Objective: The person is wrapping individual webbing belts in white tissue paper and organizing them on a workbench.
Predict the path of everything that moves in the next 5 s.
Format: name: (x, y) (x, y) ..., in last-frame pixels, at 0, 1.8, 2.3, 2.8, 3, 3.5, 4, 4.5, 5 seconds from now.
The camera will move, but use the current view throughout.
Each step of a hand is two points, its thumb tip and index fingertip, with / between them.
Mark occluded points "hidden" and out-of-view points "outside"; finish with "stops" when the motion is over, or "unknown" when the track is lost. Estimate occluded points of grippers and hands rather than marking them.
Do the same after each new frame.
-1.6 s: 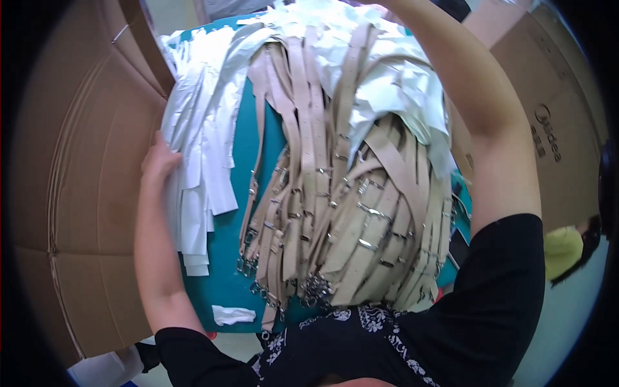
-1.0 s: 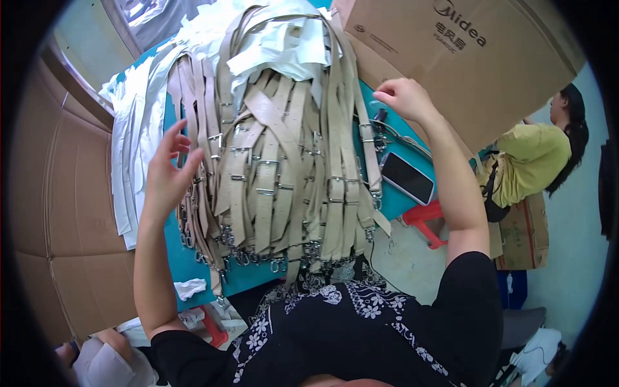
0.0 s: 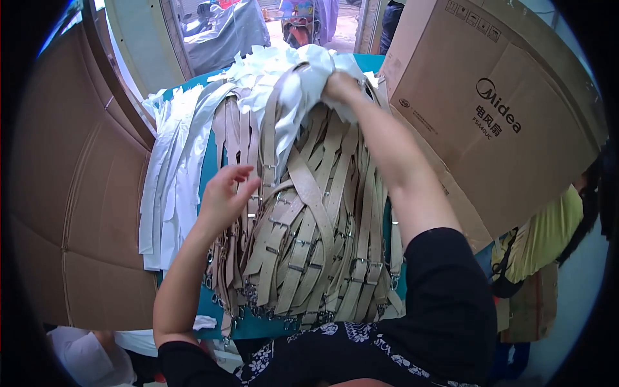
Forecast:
bundle of white tissue paper sleeves: (308, 87) (516, 75) (539, 270) outside (318, 352) (330, 353) (299, 361) stops
left hand: (254, 182)/(250, 169) (554, 61)/(521, 4) unknown

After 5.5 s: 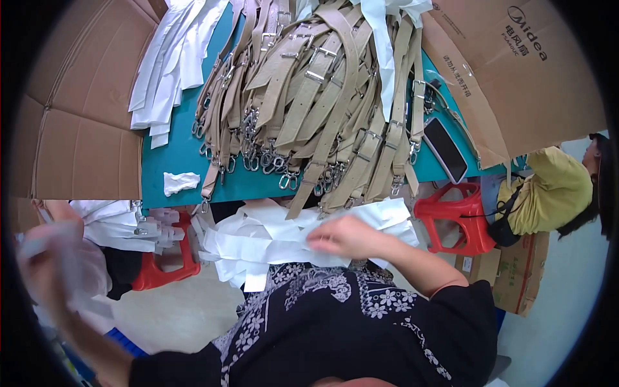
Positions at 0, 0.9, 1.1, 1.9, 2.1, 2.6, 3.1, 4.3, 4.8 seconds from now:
white tissue paper sleeve: (58, 256) (250, 254) (248, 257) (253, 249) (253, 248) (243, 251) (243, 241) (200, 216) (191, 232)
beige belt with metal clasps: (345, 92) (352, 112) (398, 101) (349, 100) (337, 96) (301, 103) (309, 107) (217, 121) (237, 136)
left hand: (108, 227)/(106, 218) (244, 236)/(243, 229) (247, 243)/(245, 237) (258, 222)/(263, 214) (250, 219)/(256, 215) (233, 217)/(240, 207) (225, 214)/(230, 202) (183, 206)/(192, 197) (176, 213)/(184, 204)
right hand: (319, 243)/(316, 233) (299, 205)/(295, 200) (327, 175)/(317, 169) (280, 212)/(276, 200) (287, 193)/(279, 184) (261, 216)/(254, 206) (252, 179)/(253, 178) (206, 181)/(201, 170) (200, 166)/(195, 160)

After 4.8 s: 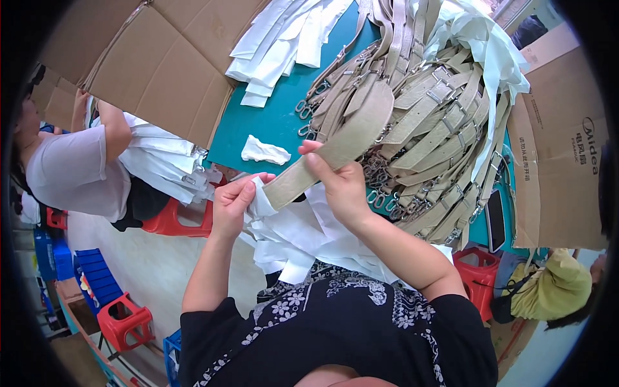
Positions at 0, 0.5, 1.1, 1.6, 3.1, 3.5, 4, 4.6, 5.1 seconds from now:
white tissue paper sleeve: (263, 208) (268, 217) (260, 216) (244, 211) (207, 176) (219, 173) (370, 287) (356, 274) (356, 274)
beige belt with metal clasps: (348, 135) (336, 146) (314, 166) (311, 137) (185, 161) (193, 139) hidden hidden hidden
white tissue paper sleeve: hidden hidden hidden hidden hidden hidden (332, 219) (333, 220) (192, 226)
left hand: (255, 183)/(265, 176) (272, 198)/(273, 182) (261, 202)/(255, 202) (238, 185)/(234, 192) (187, 151)/(194, 157) (193, 178)/(207, 155) (269, 267)/(265, 264) (299, 201)/(298, 207) (43, 202)/(49, 187)
right hand: (317, 151)/(308, 142) (300, 177)/(296, 162) (315, 168)/(291, 143) (270, 146)/(265, 126) (192, 164)/(188, 142) (202, 162)/(215, 154) (507, 288)/(505, 279) (464, 282)/(465, 284) (382, 266)/(386, 248)

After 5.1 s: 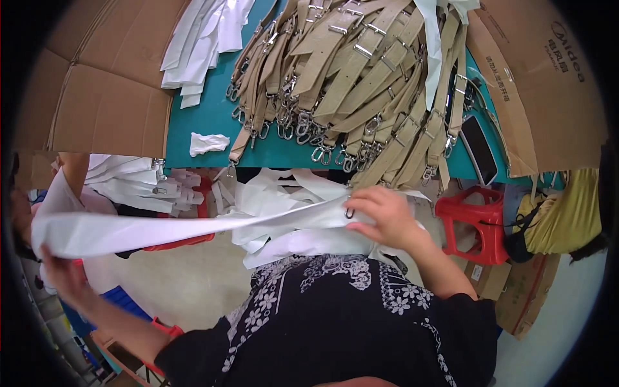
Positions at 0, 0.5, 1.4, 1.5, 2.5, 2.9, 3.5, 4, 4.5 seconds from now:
white tissue paper sleeve: (164, 230) (53, 247) (290, 219) (292, 219) (307, 217) (302, 223) (304, 210) (303, 206) (293, 203)
beige belt with metal clasps: (403, 131) (403, 131) (406, 132) (407, 124) (400, 123) (396, 124) (392, 118) (402, 117) (404, 129)
left hand: (36, 249)/(38, 234) (73, 203)/(72, 182) (300, 217)/(285, 210) (299, 219)/(284, 212) (305, 225)/(313, 196) (302, 225)/(315, 182) (307, 207)/(313, 174) (302, 187)/(305, 160) (295, 181)/(298, 149)
right hand: (357, 226)/(356, 205) (361, 232)/(362, 223) (370, 170)/(358, 169) (365, 165)/(354, 163) (362, 168)/(349, 173) (350, 183)/(338, 183) (327, 191)/(320, 189) (350, 156)/(336, 158) (336, 161)/(324, 165)

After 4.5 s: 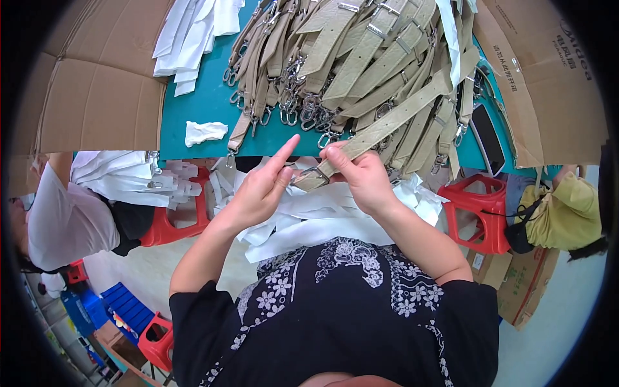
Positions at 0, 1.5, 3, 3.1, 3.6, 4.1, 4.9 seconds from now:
white tissue paper sleeve: (288, 193) (263, 184) (246, 206) (237, 193) (208, 195) (220, 179) (233, 191)
beige belt with metal clasps: (406, 111) (380, 115) (280, 151) (287, 133) (209, 136) (234, 147) (229, 161)
left hand: (290, 170)/(292, 137) (260, 156)/(265, 125) (238, 158)/(236, 124) (228, 161)/(226, 129) (192, 157)/(190, 124) (204, 143)/(198, 109) (213, 153)/(204, 119)
right hand: (332, 147)/(321, 152) (329, 129)/(310, 129) (316, 134)/(321, 155) (313, 125)/(321, 140) (204, 150)/(221, 133) (227, 161)/(244, 154) (232, 164)/(238, 165)

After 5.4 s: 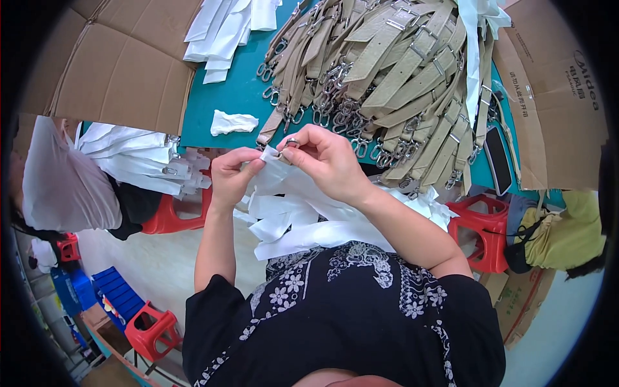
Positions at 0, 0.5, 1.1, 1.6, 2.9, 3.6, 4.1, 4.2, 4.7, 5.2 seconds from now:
white tissue paper sleeve: (271, 169) (373, 182) (361, 245) (356, 233) stops
white tissue paper sleeve: hidden hidden hidden hidden (127, 153) (392, 174) (383, 188) stops
beige belt with metal clasps: hidden hidden (480, 103) (480, 103) (480, 103) (498, 93) (499, 102) (499, 98) (488, 95) (479, 92)
left hand: (261, 165)/(262, 156) (252, 210)/(248, 194) (287, 240)/(282, 234) (219, 127)/(210, 117) unknown
right hand: (288, 152)/(292, 152) (496, 166)/(488, 145) (469, 246)/(470, 243) (449, 226)/(449, 224) (334, 218)/(324, 205) (497, 104)/(488, 109) (484, 129)/(473, 115) (482, 127)/(472, 114) (461, 120)/(455, 111) (447, 128)/(441, 115)

